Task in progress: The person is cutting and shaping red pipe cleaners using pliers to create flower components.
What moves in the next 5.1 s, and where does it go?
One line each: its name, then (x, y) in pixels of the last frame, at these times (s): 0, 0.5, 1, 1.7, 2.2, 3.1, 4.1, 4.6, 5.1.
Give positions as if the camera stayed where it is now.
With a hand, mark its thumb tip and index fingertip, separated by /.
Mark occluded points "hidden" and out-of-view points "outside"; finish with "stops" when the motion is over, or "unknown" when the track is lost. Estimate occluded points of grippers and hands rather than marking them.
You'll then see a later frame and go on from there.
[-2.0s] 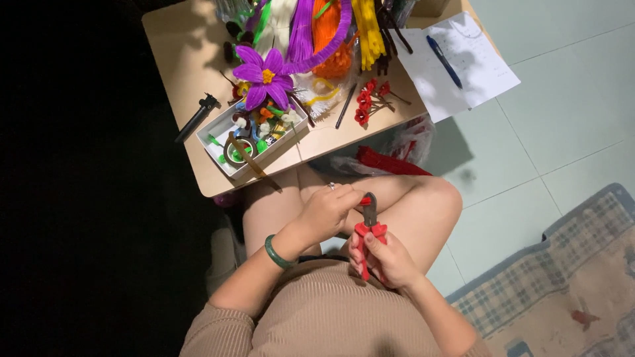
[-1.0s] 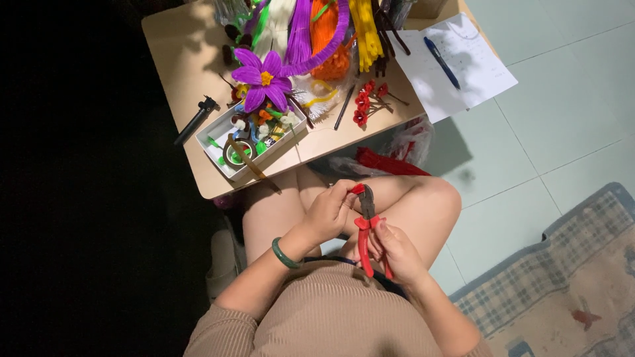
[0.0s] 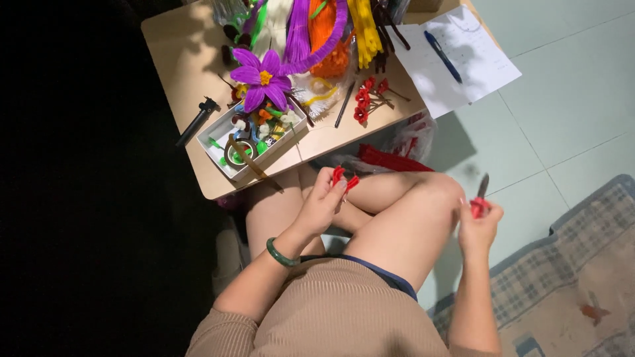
red-handled pliers: (479, 205) (449, 246) stops
bunch of short red pipe cleaner pieces: (344, 179) (357, 196) (371, 205) (374, 215) (374, 211) (373, 229) (368, 206) (373, 212) (350, 171)
left hand: (342, 181)/(345, 178) (361, 201)/(355, 192) (370, 208)/(366, 200) (367, 216)/(364, 213) (367, 213)/(363, 212) (379, 216)/(373, 232) (364, 205)/(367, 211) (371, 209)/(374, 220) (354, 177)/(357, 174)
right hand: (458, 197)/(483, 201) (439, 246)/(463, 248) (457, 202)/(465, 194) (376, 215)/(383, 220) (380, 210)/(385, 214) (380, 220)/(375, 210) (389, 205)/(386, 200) (377, 216)/(378, 210) (387, 192)/(390, 172)

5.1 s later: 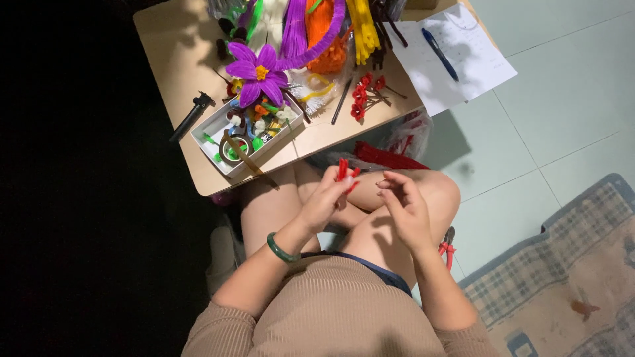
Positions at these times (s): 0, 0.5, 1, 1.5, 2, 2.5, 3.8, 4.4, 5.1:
bunch of short red pipe cleaner pieces: (346, 172) (327, 154) (314, 181) (313, 185) (324, 178) (347, 181) (324, 128) stops
left hand: (350, 177)/(353, 174) (329, 166)/(335, 156) (320, 190)/(325, 181) (307, 180)/(324, 177) (327, 180)/(333, 175) (337, 192)/(341, 177) (360, 176)/(358, 162) (375, 164)/(372, 157) (359, 180)/(353, 166)
right hand: (383, 192)/(387, 172) (396, 201)/(402, 188) (339, 191)/(343, 189) (339, 196)/(342, 189) (343, 186)/(354, 168) (344, 192)/(367, 170) (376, 163)/(383, 163) (370, 161)/(372, 158) (490, 224)/(490, 220)

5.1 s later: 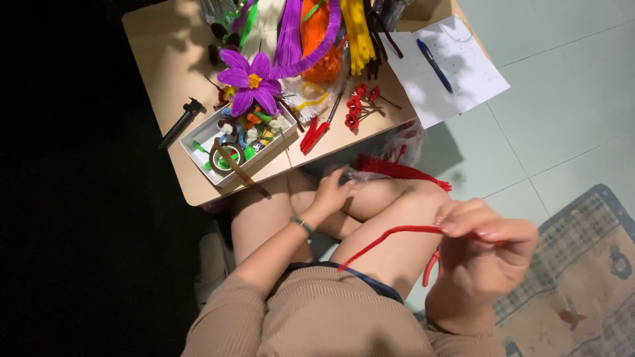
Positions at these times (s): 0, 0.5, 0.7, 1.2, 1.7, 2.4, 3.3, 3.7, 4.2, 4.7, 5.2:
long red pipe cleaner: (407, 229) (367, 243) (358, 251) (360, 237) (355, 223) (353, 233) (372, 205) (390, 192) (388, 192) (395, 197) (396, 199)
left hand: (351, 183)/(345, 168) (356, 215)/(374, 224) (366, 219)/(373, 213) (350, 209)/(362, 209) (354, 213)/(361, 216) (358, 216)/(356, 231) (360, 213)/(361, 228) (364, 218)/(365, 231) (346, 203)/(352, 202) (354, 218)/(355, 216) (357, 223)/(353, 216)
right hand: (483, 241)/(483, 236) (411, 274)/(408, 277) (401, 283)/(388, 284) (382, 205)/(377, 200) (364, 202)/(361, 199) (360, 206)/(357, 204) (392, 180)/(387, 184) (417, 167)/(411, 169) (426, 175)/(418, 178) (436, 175)/(428, 179) (436, 177)/(426, 181)

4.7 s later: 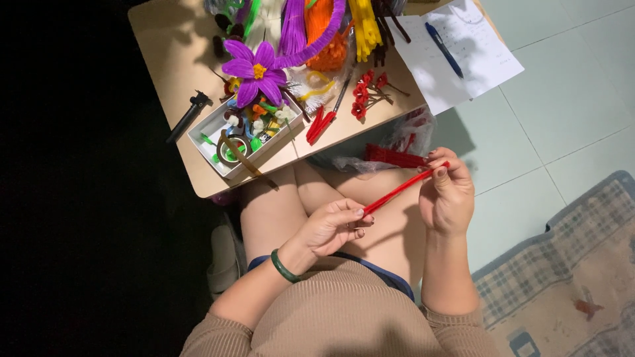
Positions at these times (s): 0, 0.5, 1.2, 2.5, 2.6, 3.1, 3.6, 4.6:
red-handled pliers: hidden hidden hidden (453, 250) (464, 254) (368, 176) (338, 150) (342, 145)
long red pipe cleaner: (402, 188) (402, 191) (393, 196) (313, 145) (312, 144) (336, 113) (338, 111) (331, 116)
left hand: (360, 211)/(362, 209) (363, 216)/(360, 209) (356, 213)/(366, 190) (309, 157)/(318, 160) (308, 153)/(317, 156) (321, 135)/(327, 143) (320, 131)/(322, 142) (321, 131)/(322, 140)
right hand: (443, 165)/(435, 169) (443, 168)/(433, 171) (418, 165)/(416, 174) (444, 255)/(451, 262) (456, 256)/(451, 259) (370, 177)/(366, 197) (334, 157)/(339, 176) (336, 148)/(344, 161)

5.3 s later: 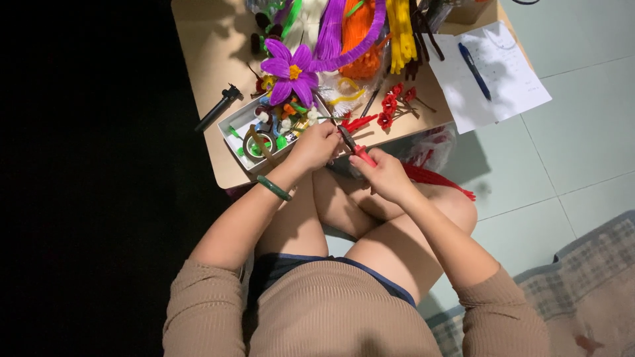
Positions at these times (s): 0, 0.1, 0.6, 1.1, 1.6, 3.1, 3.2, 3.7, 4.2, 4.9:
red-handled pliers: (360, 152) (360, 152) (363, 153) (353, 164) (369, 197) (369, 204) (369, 206) (367, 208) (365, 210) (365, 214)
long red pipe cleaner: (338, 133) (338, 133) (340, 135) (314, 140) (340, 154) (353, 171) (353, 172) (352, 172) (353, 174) (354, 178)
left hand: (339, 137)/(341, 146) (338, 137)/(340, 146) (337, 139)/(340, 147) (307, 127)/(307, 125) (337, 165)/(340, 154) (346, 183)/(357, 162) (347, 183)/(359, 161) (352, 184)/(355, 170) (343, 180)/(349, 177) (345, 176)/(350, 178)
right hand: (352, 158)/(362, 171) (355, 157)/(363, 174) (363, 151)/(367, 170) (356, 161)/(356, 180) (385, 197)/(361, 214) (389, 204)/(389, 233) (391, 206)/(379, 230) (389, 208)/(400, 240) (386, 213)/(370, 227) (388, 213)/(399, 246)

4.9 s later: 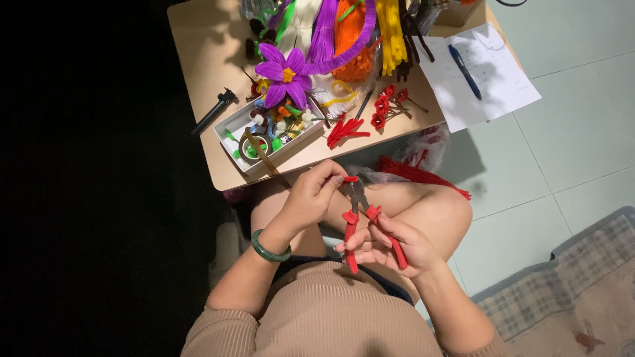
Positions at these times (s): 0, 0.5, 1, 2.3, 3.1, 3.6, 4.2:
red-handled pliers: (362, 214) (368, 208) (364, 211) (368, 221) (370, 232) (466, 272) (452, 276)
long red pipe cleaner: (350, 179) (353, 178) (353, 176) (354, 187) (358, 190) (331, 181) (357, 108)
left hand: (341, 178)/(346, 179) (340, 179)/(342, 181) (344, 180)/(350, 178) (347, 190)/(348, 197) (352, 194)/(350, 200) (333, 194)/(335, 193) (353, 123)/(354, 122)
right hand: (385, 213)/(397, 245) (378, 211)/(364, 227) (374, 216)/(351, 229) (388, 218)/(364, 231) (386, 221)/(394, 256) (460, 269)/(458, 279) (435, 283)/(445, 289)

